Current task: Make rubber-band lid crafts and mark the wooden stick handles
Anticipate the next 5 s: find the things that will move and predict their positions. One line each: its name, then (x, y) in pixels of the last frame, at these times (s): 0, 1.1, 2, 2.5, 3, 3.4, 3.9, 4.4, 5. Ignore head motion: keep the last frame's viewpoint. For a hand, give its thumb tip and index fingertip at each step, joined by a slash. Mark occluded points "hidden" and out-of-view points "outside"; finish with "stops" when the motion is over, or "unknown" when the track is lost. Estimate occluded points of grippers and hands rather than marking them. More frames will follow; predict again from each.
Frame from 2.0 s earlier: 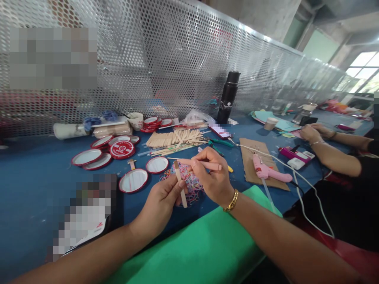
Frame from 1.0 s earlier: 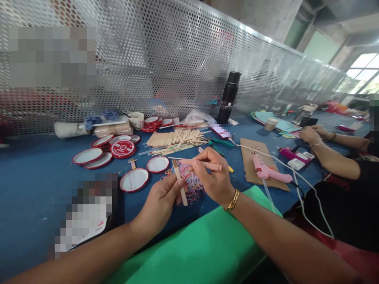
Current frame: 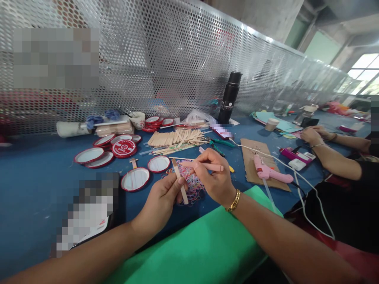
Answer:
right hand: (195, 163)/(195, 170) (194, 165)/(194, 171) (194, 162)/(194, 169) (193, 162)/(194, 168) (193, 162)/(194, 168) (195, 158)/(191, 155) (197, 161)/(193, 157) (194, 166)/(196, 173) (195, 163)/(198, 171)

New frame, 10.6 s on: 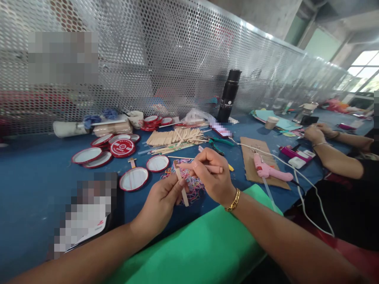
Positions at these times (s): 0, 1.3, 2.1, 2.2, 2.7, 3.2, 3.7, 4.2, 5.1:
peach marker: (201, 168) (204, 166) (202, 168) (204, 167) (202, 168) (201, 169) (203, 168) (200, 169) (217, 147)
left hand: (187, 179)/(184, 197) (187, 179)/(182, 197) (187, 178)/(183, 196) (187, 178)/(183, 196) (187, 178)/(183, 195) (186, 178)/(184, 194) (186, 177)/(183, 195) (187, 178)/(183, 194) (181, 174)/(184, 190)
right hand: (195, 161)/(197, 171) (197, 159)/(199, 169) (196, 161)/(198, 171) (197, 160)/(199, 170) (196, 162)/(198, 171) (195, 162)/(197, 171) (196, 162)/(198, 170) (194, 164)/(197, 173) (211, 140)/(206, 137)

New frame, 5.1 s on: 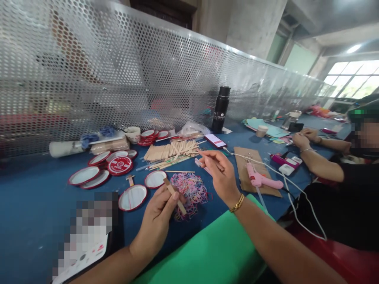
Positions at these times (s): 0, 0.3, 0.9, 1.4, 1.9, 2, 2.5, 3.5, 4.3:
peach marker: (213, 163) (210, 159) (201, 166) (194, 163) hidden hidden hidden (195, 166) (195, 166)
left hand: (181, 192)/(184, 206) (181, 191)/(184, 207) (184, 195)/(186, 213) (184, 195)/(185, 213) stops
right hand: (207, 157)/(202, 154) (204, 161)/(200, 160) (208, 173)/(204, 171) (202, 173)/(198, 165) (193, 165)/(193, 161) (190, 167)/(191, 162) (187, 168)/(190, 161) (201, 156)/(202, 160) (199, 168)/(207, 171)

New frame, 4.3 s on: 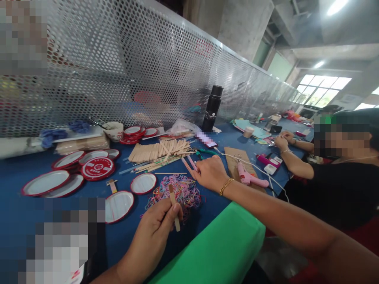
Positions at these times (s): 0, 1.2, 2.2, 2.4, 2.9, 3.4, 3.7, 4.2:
wooden craft stick with brown tip: (175, 207) (178, 213) (174, 213) (176, 212) (161, 193) (171, 197) (174, 207) (183, 219)
pink marker: (193, 164) (206, 211) (215, 200) (203, 209) (192, 166) (203, 186) (193, 184) (204, 170)
left hand: (181, 204)/(182, 222) (186, 215)/(181, 231) (182, 213)/(179, 235) (185, 212)/(182, 228) (169, 196)/(170, 207) (175, 199)/(178, 206) (186, 209)/(185, 225) (193, 214)/(190, 231)
right hand: (191, 170)/(199, 173) (211, 196)/(205, 199) (197, 214)/(196, 204) (185, 221)/(187, 215) (188, 167)/(186, 166) (199, 178)/(185, 177) (185, 181)/(180, 178) (196, 163)/(188, 159)

